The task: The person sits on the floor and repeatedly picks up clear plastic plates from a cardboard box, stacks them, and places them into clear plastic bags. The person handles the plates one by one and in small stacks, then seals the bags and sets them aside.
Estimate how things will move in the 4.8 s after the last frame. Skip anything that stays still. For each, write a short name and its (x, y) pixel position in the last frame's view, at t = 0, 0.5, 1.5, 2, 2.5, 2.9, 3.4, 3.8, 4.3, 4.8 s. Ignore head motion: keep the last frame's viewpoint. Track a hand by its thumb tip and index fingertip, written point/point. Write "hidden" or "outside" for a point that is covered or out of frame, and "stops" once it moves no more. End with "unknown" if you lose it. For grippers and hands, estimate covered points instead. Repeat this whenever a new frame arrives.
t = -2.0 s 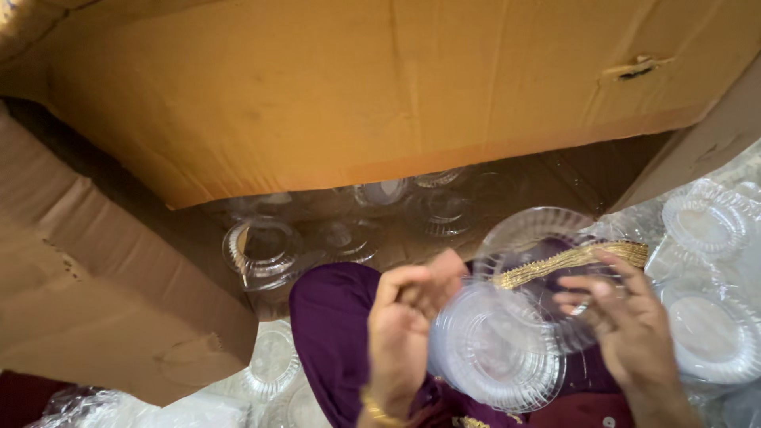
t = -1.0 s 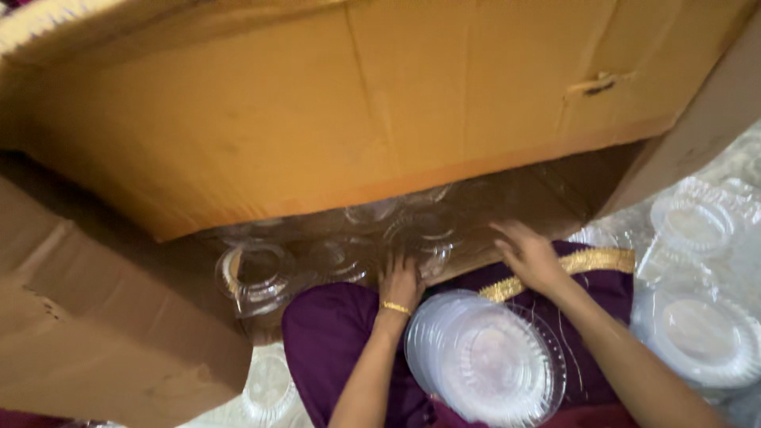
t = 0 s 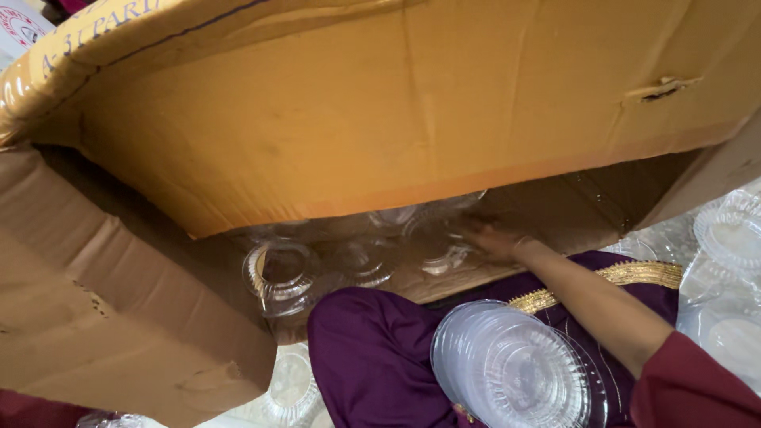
stack of clear plastic plates: (511, 371) (511, 371) (511, 371) (511, 371) (511, 371) (517, 386) (509, 376) (527, 367) stops
clear plastic plate: (438, 241) (518, 256) (600, 315) (574, 325) (571, 342) (566, 366) (523, 383) hidden hidden hidden
clear plastic plate: hidden hidden (516, 313) (511, 321) (553, 353) (519, 382) hidden hidden hidden hidden
clear plastic plate: hidden hidden hidden hidden hidden hidden (403, 243) (506, 280) (617, 266) (577, 304)
clear plastic plate: hidden hidden hidden hidden hidden hidden hidden hidden (441, 238) (515, 288)
left hand: (312, 413)/(310, 390) (425, 307)/(408, 271) (441, 312)/(452, 288) (432, 324)/(448, 299) (477, 342)/(494, 317) (433, 319)/(446, 300) (443, 243)/(400, 214) (489, 261)/(491, 229) (432, 229)/(440, 221) (450, 268)/(510, 290)
right hand: (454, 255)/(431, 222) (560, 252)/(546, 227) (671, 296)/(664, 277) (643, 307)/(629, 286) (625, 310)/(615, 288) (588, 347)/(592, 313) (572, 343)/(567, 318) (533, 272)/(536, 244) (655, 283)/(640, 265) (616, 300)/(592, 279)

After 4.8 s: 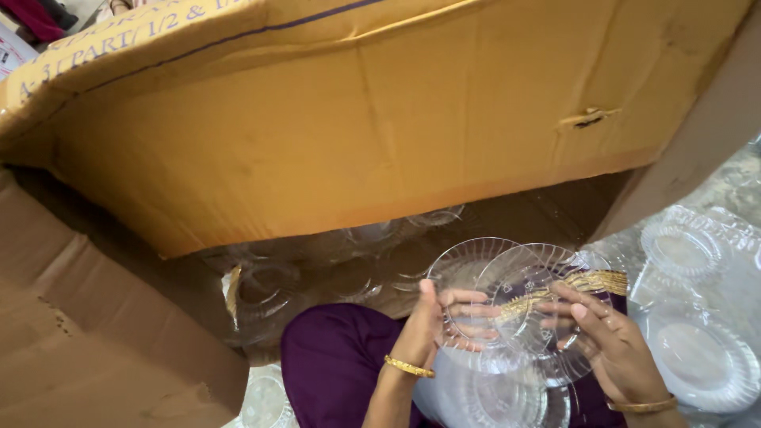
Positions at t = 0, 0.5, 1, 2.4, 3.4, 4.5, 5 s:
clear plastic plate: (542, 313) (534, 319) (548, 314) (584, 333) (620, 309) (573, 318) (532, 344)
clear plastic plate: (485, 300) (505, 388) (508, 397) hidden hidden hidden hidden
clear plastic plate: hidden hidden hidden hidden (409, 272) (449, 303) (515, 363)
left hand: (420, 280)/(480, 301) (440, 291)/(490, 299) (418, 290)/(380, 284) (423, 209)/(416, 209) (415, 258)/(417, 255) (387, 296)/(408, 289) (449, 314)/(487, 317)
right hand: (576, 308)/(556, 288) (574, 310)/(567, 302) (594, 308)/(588, 299) (628, 320)/(618, 302) (657, 282)/(644, 266) (615, 307)/(606, 300) (568, 323)/(559, 298)

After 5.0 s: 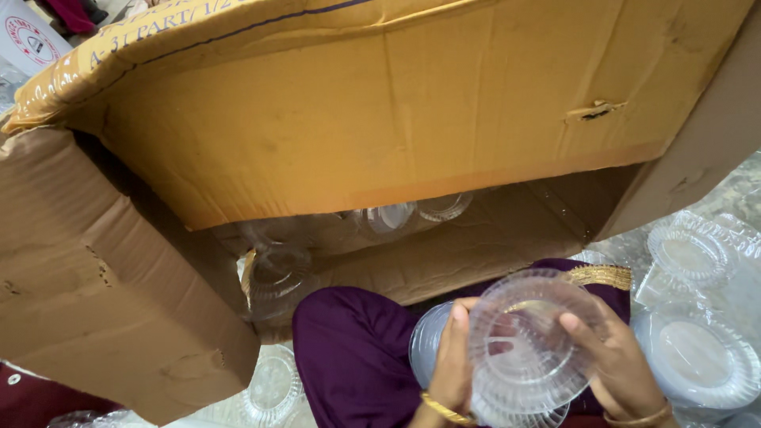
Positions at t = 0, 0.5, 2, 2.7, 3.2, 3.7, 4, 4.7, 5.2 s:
stack of clear plastic plates: (482, 363) (480, 357) (492, 360) (471, 332) stops
clear plastic plate: (535, 339) (495, 366) hidden hidden hidden hidden hidden hidden hidden
clear plastic plate: (278, 279) (278, 271) (409, 260) (460, 291) (478, 295) (477, 299) (474, 298) (314, 336) hidden
clear plastic plate: hidden hidden hidden (516, 274) (482, 289) (482, 293) (483, 293) (480, 305) (528, 284)
left hand: (455, 301)/(492, 306) (317, 280)/(308, 278) (385, 272)/(363, 234) (423, 303)/(412, 258) (398, 294)/(413, 253) (408, 298)/(417, 258) (421, 303)/(416, 267) (278, 330)/(284, 301) (330, 295)/(330, 276)
right hand: (572, 320)/(564, 296) (496, 342)/(499, 306) (556, 324)/(554, 294) (585, 298)/(573, 277) (501, 387)/(485, 364) (492, 375)/(482, 356) (487, 375)/(471, 354) (524, 313)/(517, 295) (589, 295)/(576, 280)

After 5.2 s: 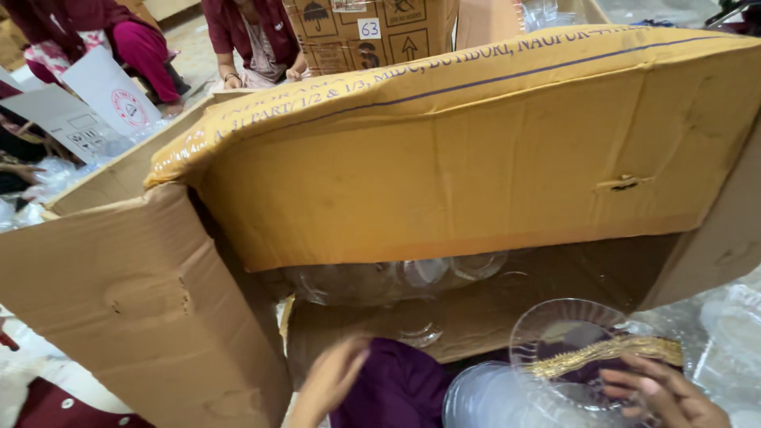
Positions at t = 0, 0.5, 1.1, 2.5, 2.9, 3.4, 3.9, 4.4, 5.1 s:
clear plastic plate: (571, 354) (608, 364) (622, 364) (565, 386) outside (560, 381) (645, 397) (579, 415) (584, 392)
small bunch of clear plastic plates: (423, 271) (423, 271) (423, 271) (423, 271) (423, 271) (409, 281) (444, 333) (522, 393) (542, 351)
left hand: (365, 347)/(366, 327) (461, 326)/(457, 317) (407, 298)/(409, 281) outside (447, 289)/(449, 280) (430, 248)/(431, 245) (409, 351)/(428, 344) (462, 394)/(462, 345) (437, 368)/(432, 336)
right hand: (641, 372)/(626, 354) (639, 360)/(621, 345) (680, 372)/(660, 353) (616, 390)/(595, 365) (639, 389)/(613, 391) (584, 364)/(559, 353) (692, 390)/(665, 374) (618, 393)/(608, 364) (636, 392)/(616, 368)

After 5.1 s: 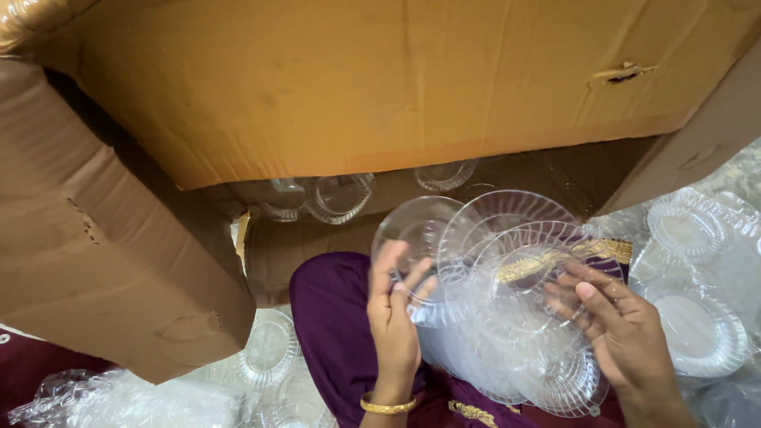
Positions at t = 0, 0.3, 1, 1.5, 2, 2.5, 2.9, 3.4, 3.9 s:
stack of clear plastic plates: (505, 345) (505, 345) (505, 345) (505, 345) (505, 345) (505, 345) (505, 345) (458, 347) (461, 341)
clear plastic plate: (537, 291) (531, 301) (530, 306) (549, 307) (568, 300) (585, 295) (555, 348) (521, 326) hidden
small bunch of clear plastic plates: (509, 259) (468, 260) (520, 311) (536, 304) (547, 295) (558, 297) (552, 351) (516, 326) hidden
clear plastic plate: (430, 259) (426, 252) (516, 305) (528, 305) (537, 291) (484, 270) (346, 418) (294, 416) (294, 416)
left hand: (402, 279)/(398, 249) (408, 270)/(412, 260) (455, 306)/(464, 269) (477, 296)/(466, 270) (477, 301)/(461, 281) (421, 284)/(418, 274) (341, 370)/(332, 344) (442, 293)/(419, 263) (348, 304)/(242, 349)
right hand: (584, 289)/(569, 269) (574, 292)/(561, 274) (562, 298)/(554, 278) (583, 305)/(578, 271) (607, 303)/(605, 271) (624, 304)/(626, 274) (585, 328)/(584, 313) (527, 306)/(522, 276) (510, 293)/(507, 286)

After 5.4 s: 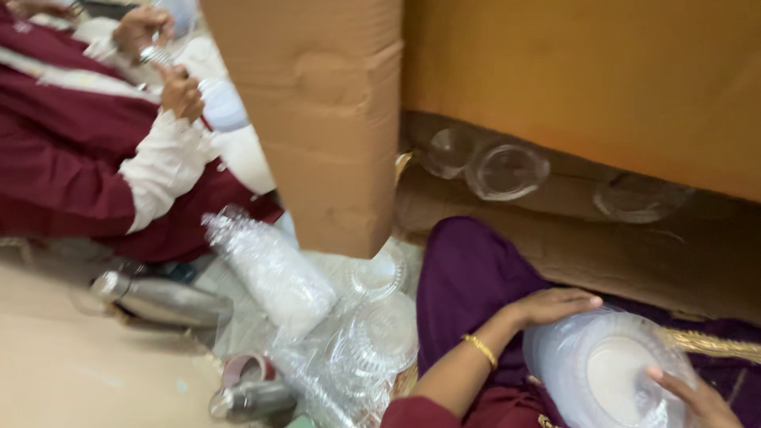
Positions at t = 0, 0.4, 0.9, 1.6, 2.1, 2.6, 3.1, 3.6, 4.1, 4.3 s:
stack of clear plastic plates: (606, 369) (590, 366) (569, 354) (592, 370) stops
clear plastic bag: hidden hidden (337, 359) (338, 304) (511, 272) (616, 343) (474, 340) (512, 356) (557, 335) (550, 348)
left hand: (606, 303)/(604, 301) (583, 295)/(583, 284) (349, 274)/(346, 271) (351, 265)/(351, 260) (507, 321)/(522, 300) (460, 205)/(452, 182) (456, 279)/(444, 271) (540, 325)/(520, 302) (521, 299)/(531, 294) (508, 304)/(523, 297)
right hand: (636, 349)/(647, 333) (622, 341)/(658, 310) (579, 340)/(611, 312) (571, 311)/(587, 291) (567, 327)/(550, 323) (679, 315)/(647, 314) (545, 307)/(533, 300) (546, 324)/(543, 337) (600, 304)/(588, 322) (591, 316)/(597, 335)

